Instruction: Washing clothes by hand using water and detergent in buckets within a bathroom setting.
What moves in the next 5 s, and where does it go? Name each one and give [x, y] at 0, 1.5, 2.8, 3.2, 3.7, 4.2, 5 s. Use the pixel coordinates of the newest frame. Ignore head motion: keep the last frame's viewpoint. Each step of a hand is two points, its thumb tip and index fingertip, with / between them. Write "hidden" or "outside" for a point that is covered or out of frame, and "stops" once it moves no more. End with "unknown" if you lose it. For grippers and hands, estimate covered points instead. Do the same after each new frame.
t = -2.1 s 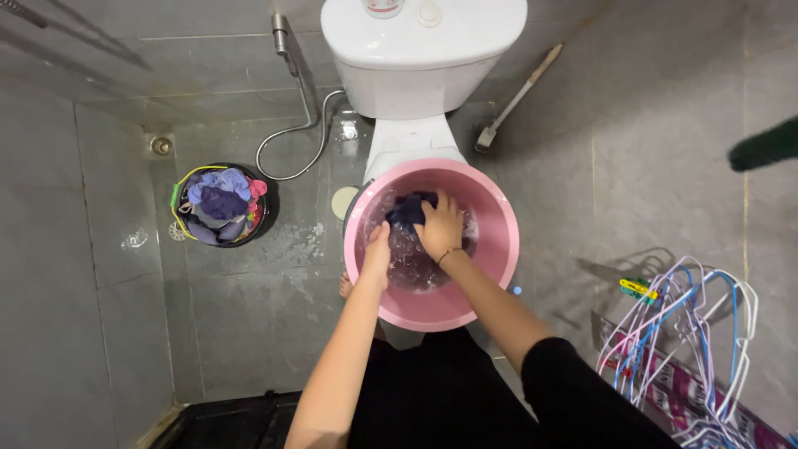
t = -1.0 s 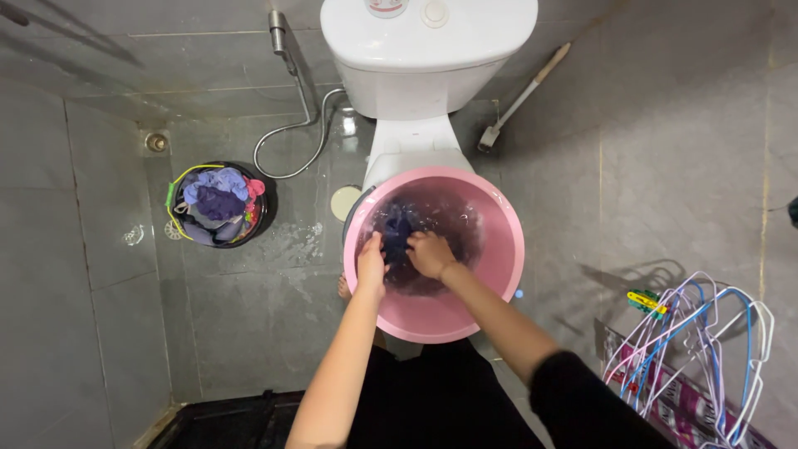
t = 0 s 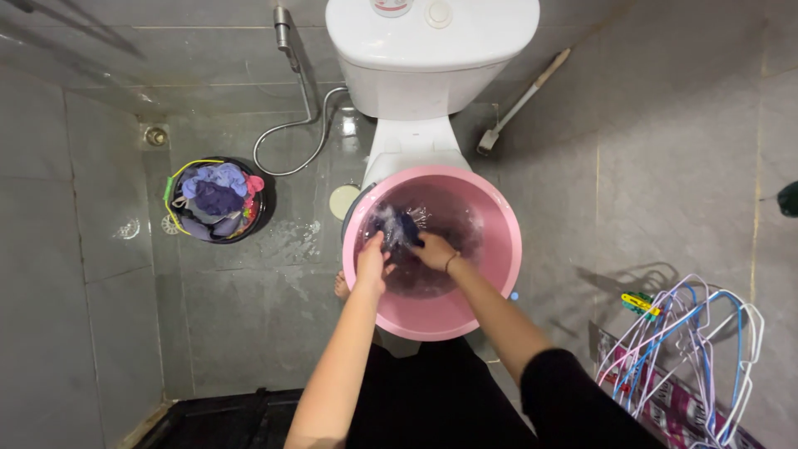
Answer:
navy blue garment: [398, 228] [430, 298] [397, 229] [395, 231] [403, 241] [406, 268] [412, 264]
left hand: [381, 233]/[383, 233] [369, 227]/[393, 225] [384, 227]/[398, 228] [373, 225]/[393, 230] [390, 230]/[404, 235] [394, 236]/[408, 241] [396, 243]/[407, 246]
right hand: [411, 248]/[415, 240] [490, 351]/[463, 309] [394, 217]/[401, 205] [386, 237]/[395, 223] [398, 220]/[410, 206] [385, 239]/[388, 235] [403, 223]/[407, 228]

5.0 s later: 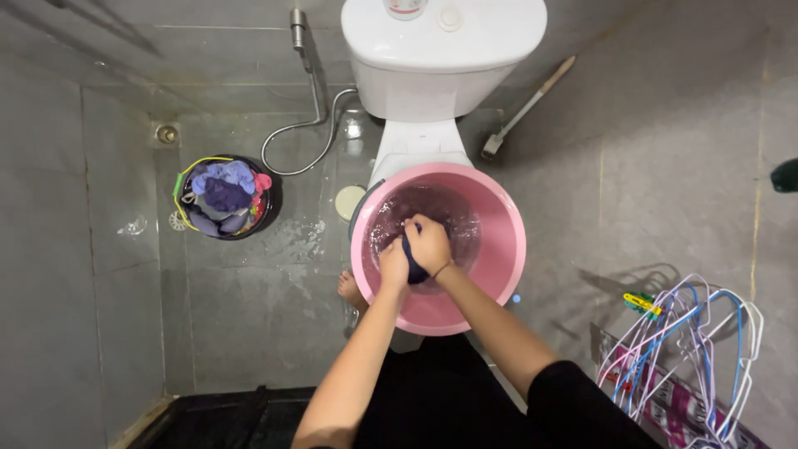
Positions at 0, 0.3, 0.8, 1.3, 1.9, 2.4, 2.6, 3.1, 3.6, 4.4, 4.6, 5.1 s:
navy blue garment: [413, 259] [324, 231] [167, 178] [167, 178] [167, 178] [167, 178] [167, 178] [167, 178] [173, 184] [135, 192] [78, 201] [125, 195]
left hand: [399, 236]/[410, 240] [292, 223]/[308, 218] [216, 264]/[225, 264] [346, 252]/[348, 250] [359, 242]/[359, 238] [273, 252]/[272, 252] [234, 258]/[233, 257] [159, 235]/[162, 232] [195, 219]/[198, 218] [179, 212]/[183, 210] [147, 207]/[160, 200] [173, 247]/[184, 247]
right hand: [407, 215]/[411, 222] [385, 213]/[383, 196] [440, 236]/[444, 232] [421, 256]/[421, 224] [399, 212]/[400, 207] [248, 247]/[251, 241] [210, 254]/[214, 248] [160, 219]/[163, 216] [192, 211]/[195, 205] [165, 187]/[168, 182] [147, 196]/[152, 189] [233, 234]/[235, 205]

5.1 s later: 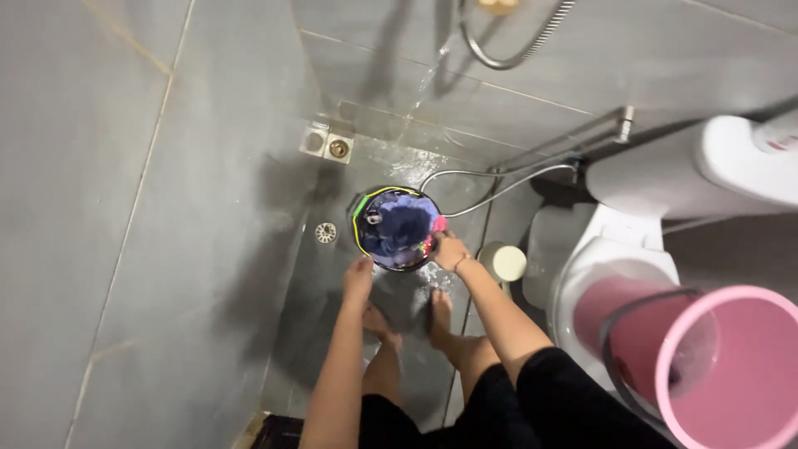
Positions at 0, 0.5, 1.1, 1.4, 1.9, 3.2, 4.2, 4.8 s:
small black garment: [650, 347] [650, 347] [650, 347] [613, 319] outside [704, 296] [646, 294] [618, 284]
left hand: [371, 255]/[370, 256] [479, 235]/[475, 235] [568, 282]/[560, 280] [561, 292]/[553, 290] [588, 262]/[577, 266] [613, 262]/[611, 274] [538, 270]/[544, 285] [537, 251]/[542, 268]
right hand: [428, 256]/[431, 232] [489, 237]/[488, 222] [564, 285]/[567, 277] [557, 332]/[558, 329] [785, 351]/[777, 331] [615, 262]/[603, 271] [600, 312]/[602, 313] [574, 275]/[572, 271]

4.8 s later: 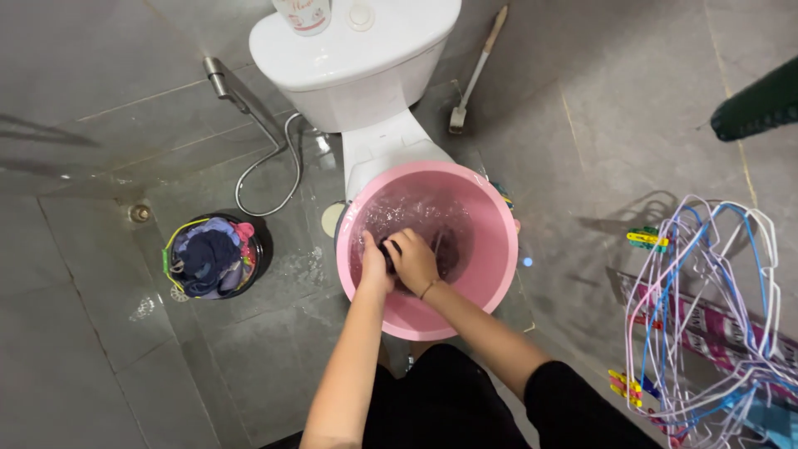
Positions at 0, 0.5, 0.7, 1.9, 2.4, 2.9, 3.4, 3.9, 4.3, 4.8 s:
small black garment: [389, 254] [399, 266] [396, 263] [393, 234] [393, 259] [402, 235] [260, 261] [238, 247] stops
small maroon garment: [445, 251] [445, 251] [445, 251] [445, 251] [445, 251] [445, 251] [445, 251] [399, 293] [395, 272] [418, 256]
left hand: [363, 231]/[387, 236] [371, 248]/[384, 253] [374, 239]/[395, 243] [378, 226]/[375, 230] [380, 234]/[405, 242] [391, 224]/[401, 235] [225, 260]/[247, 248] [283, 253]/[306, 257] [401, 228]/[424, 244] [401, 237]/[416, 238]
right hand: [386, 245]/[389, 239] [401, 258]/[399, 258] [376, 292]/[382, 290] [395, 224]/[402, 211] [387, 286]/[384, 285] [397, 232]/[399, 228] [417, 277]/[426, 248] [429, 267]/[440, 263] [393, 315]/[403, 309] [411, 221]/[412, 228]

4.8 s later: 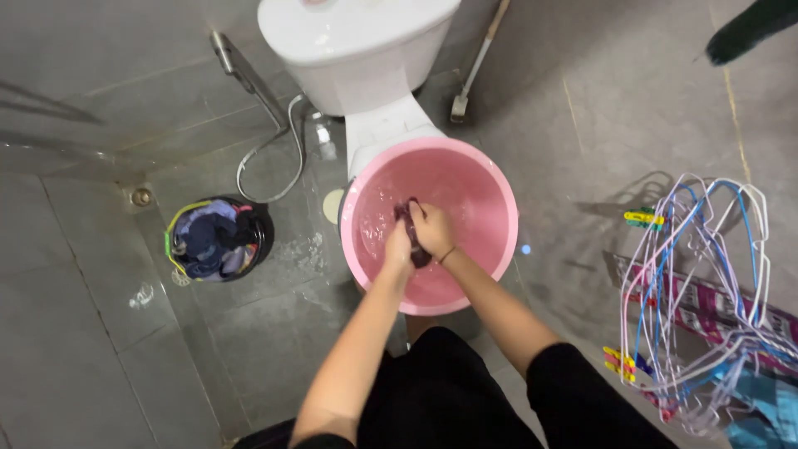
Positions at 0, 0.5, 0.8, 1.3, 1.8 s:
small maroon garment: [414, 234] [406, 214] [410, 236] [414, 237] [389, 234]
right hand: [410, 205]/[412, 212] [409, 214]/[410, 208] [418, 210]/[417, 209] [416, 210]/[413, 213] [388, 235]/[393, 233]

